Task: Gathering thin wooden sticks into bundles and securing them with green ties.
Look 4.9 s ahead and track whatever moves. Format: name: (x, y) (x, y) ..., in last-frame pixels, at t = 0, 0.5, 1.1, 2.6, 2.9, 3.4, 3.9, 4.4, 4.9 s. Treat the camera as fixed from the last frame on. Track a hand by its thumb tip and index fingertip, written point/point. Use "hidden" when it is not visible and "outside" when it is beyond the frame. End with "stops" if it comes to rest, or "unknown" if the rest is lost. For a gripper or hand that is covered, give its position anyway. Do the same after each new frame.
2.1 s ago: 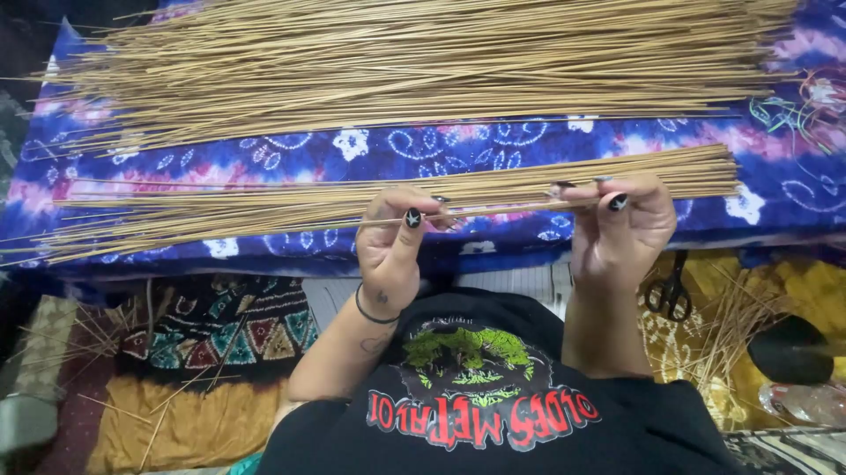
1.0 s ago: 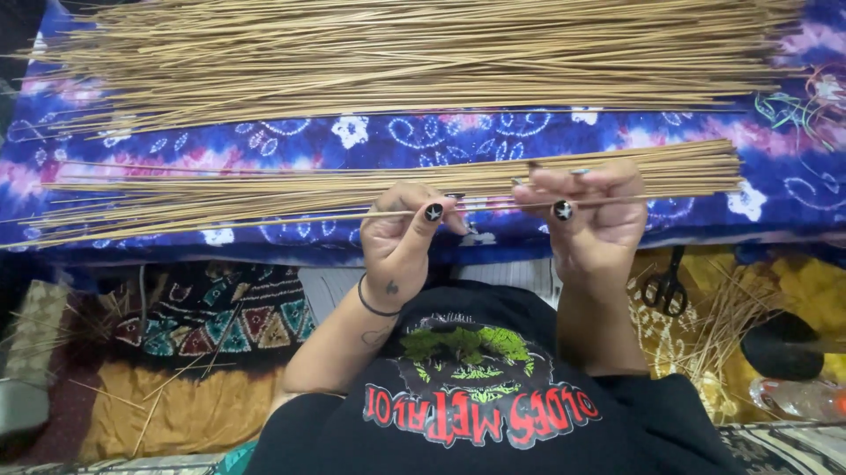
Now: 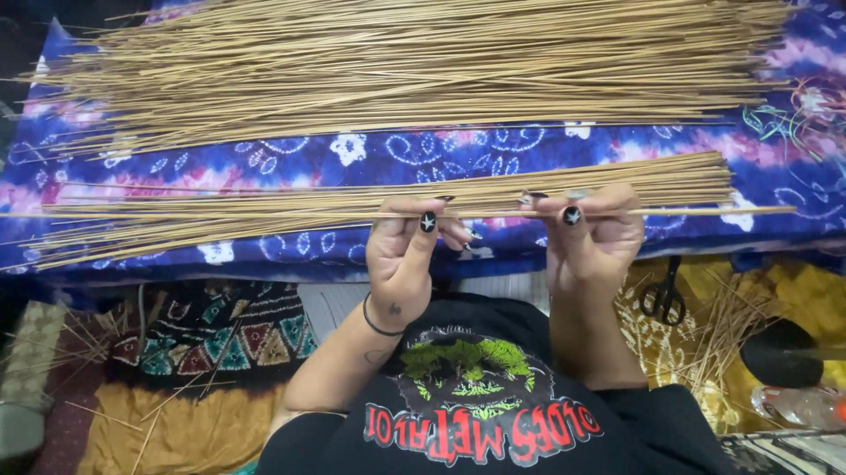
thin wooden stick: (430, 215) (494, 227) (516, 228) (537, 221) (557, 214) (578, 222) (585, 202) (597, 219) (600, 224)
left hand: (427, 218)/(446, 204) (445, 229)/(452, 224) (436, 227)/(454, 224) (428, 229)/(446, 216) (422, 218)/(444, 208) (433, 211)/(444, 214) (418, 211)/(437, 206) (433, 217)/(450, 219) (423, 211)/(443, 203)
right hand: (573, 210)/(586, 208) (566, 217)/(583, 214) (543, 224)/(565, 214) (559, 213)/(574, 219) (563, 203)/(582, 206) (506, 217)/(529, 217) (561, 190)/(572, 195) (528, 213)/(547, 211) (530, 211)/(550, 215)

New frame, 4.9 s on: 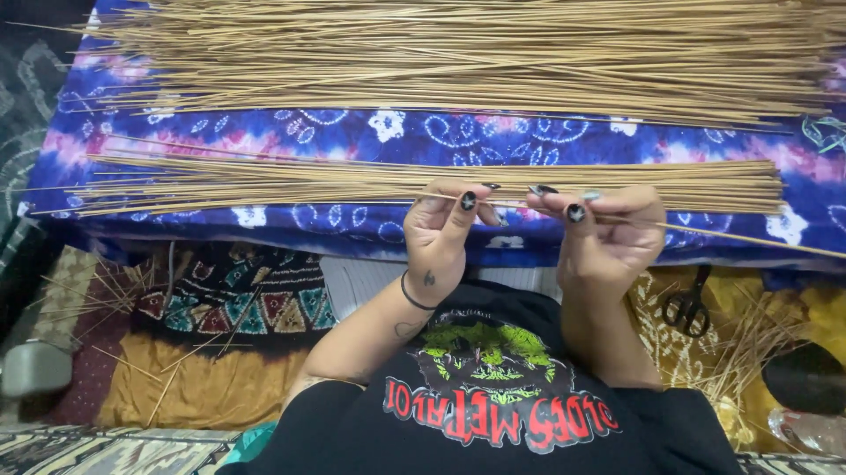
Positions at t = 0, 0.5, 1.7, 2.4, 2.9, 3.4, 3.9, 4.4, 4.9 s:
thin wooden stick: (654, 223) (630, 191) (597, 206) (565, 197) (547, 188) (524, 196) (493, 181) (526, 181) hidden
left hand: (469, 194)/(489, 187) (398, 181)/(443, 184) (469, 207)/(458, 195) (499, 200)/(498, 199) (482, 190)/(465, 182) (526, 189)/(520, 192) (546, 172)/(548, 166) (571, 182)/(586, 166) (573, 211)/(592, 179)
right hand: (579, 204)/(599, 210) (626, 176)/(645, 177) (609, 192)/(613, 194) (555, 195)/(571, 198) (607, 183)/(617, 186) (568, 186)/(586, 193) (650, 166)/(664, 163) (752, 198)/outside (750, 203)/(827, 199)

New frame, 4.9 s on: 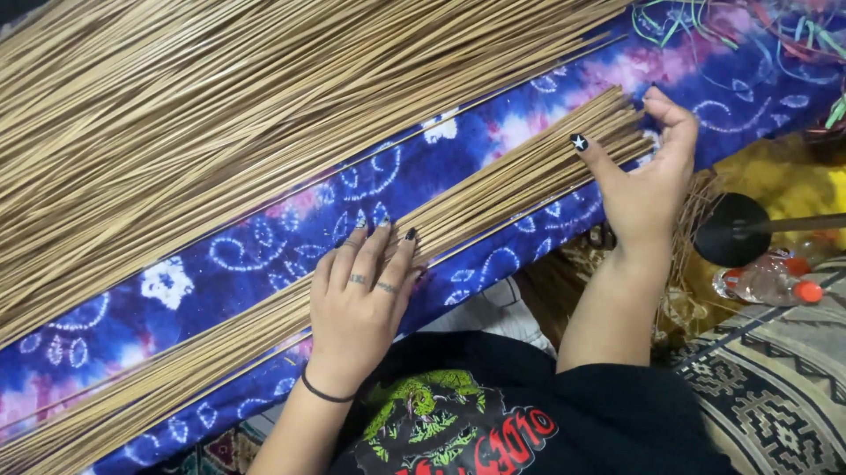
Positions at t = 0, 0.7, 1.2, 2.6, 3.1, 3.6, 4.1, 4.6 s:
thin wooden stick: (383, 149) (383, 149) (303, 182) (231, 361) outside outside outside outside
left hand: (414, 270)/(408, 234) (404, 273)/(402, 235) (372, 281)/(346, 242) (277, 362)/(240, 285) (316, 434)/(290, 448) outside/(311, 449) (256, 463)/(221, 470) outside
right hand: (582, 139)/(650, 103) (603, 101)/(621, 63) (409, 150)/(383, 124) (261, 307)/(255, 323) (322, 427)/(310, 439) outside (375, 381)/(369, 384) (424, 452)/(418, 457)

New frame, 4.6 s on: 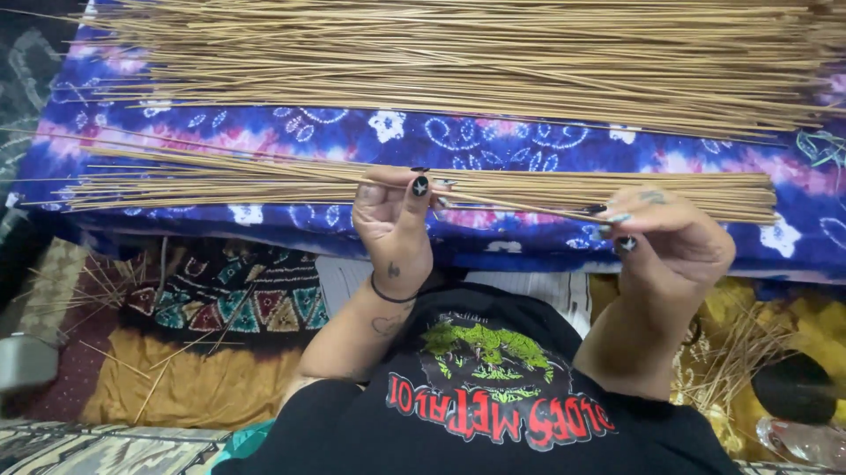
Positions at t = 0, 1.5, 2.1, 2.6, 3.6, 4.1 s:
thin wooden stick: (350, 177) (377, 199) (422, 198) (440, 207) (477, 199) (490, 196)
left hand: (424, 187)/(412, 182) (446, 207)/(443, 193) (440, 188)/(462, 184) (459, 199)/(472, 193) (460, 197)/(468, 191) (435, 193)/(447, 177)
right hand: (613, 239)/(627, 223) (684, 202)/(716, 189) (619, 214)/(629, 212) (656, 205)/(659, 205) (591, 212)/(610, 211) (623, 200)/(622, 202)

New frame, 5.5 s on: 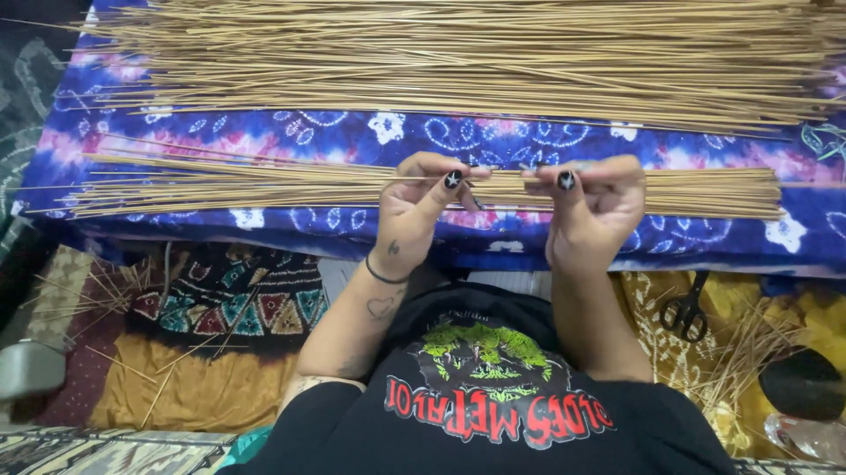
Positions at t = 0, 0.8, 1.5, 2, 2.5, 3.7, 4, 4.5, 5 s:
thin wooden stick: (516, 178) (526, 140) (531, 152) (557, 160) (570, 156) (574, 165) (558, 168) (546, 162) (524, 155)
left hand: (458, 174)/(465, 168) (436, 139)/(443, 137) (438, 142)/(447, 137) (468, 165)/(467, 163) (438, 143)/(447, 144) (422, 152)/(389, 122) (457, 181)/(455, 166) (424, 151)/(421, 149) (427, 147)/(402, 149)
right hand: (571, 171)/(589, 171) (552, 148)/(559, 151) (548, 145)/(562, 148) (524, 155)/(539, 156) (550, 146)/(566, 147) (539, 157)/(563, 159) (549, 157)/(563, 158) (645, 148)/(644, 151) (723, 152)/(725, 152)

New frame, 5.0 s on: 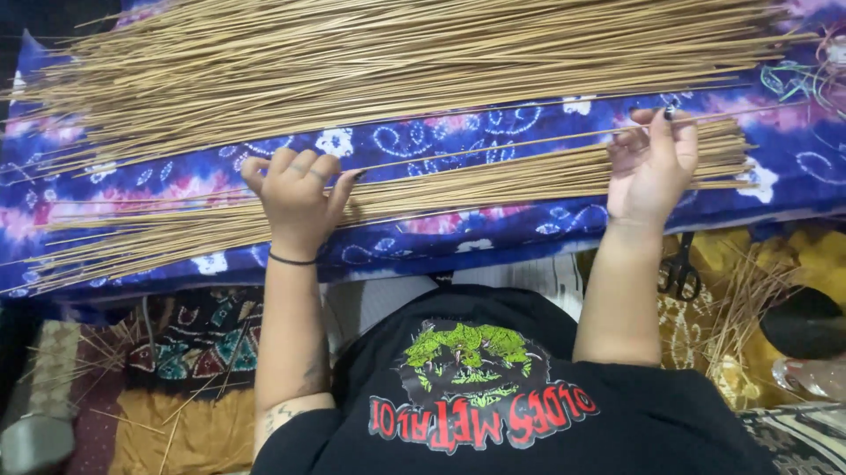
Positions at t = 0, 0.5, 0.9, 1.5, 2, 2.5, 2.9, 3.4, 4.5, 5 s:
thin wooden stick: (463, 152) (449, 173) hidden hidden hidden hidden hidden hidden hidden hidden
thin wooden stick: hidden hidden hidden hidden hidden hidden hidden (471, 57) (412, 185) (411, 186)
left hand: (362, 162)/(338, 168) (474, 182)/(477, 163) (497, 204)/(507, 163) (550, 192)/(569, 161) (545, 198)/(571, 150) (507, 152)/(517, 114) (400, 104)/(395, 94) (411, 85)/(402, 55) (384, 182)/(397, 179) (393, 180)/(402, 174)
right hand: (665, 114)/(666, 112) (697, 140)/(763, 119) (728, 182)/(766, 154) (779, 129)/(754, 119) (768, 133)/(743, 120) (582, 106)/(578, 87) (525, 86)/(527, 85) (533, 57)/(536, 50) (541, 175)/(536, 169) (545, 169)/(527, 172)

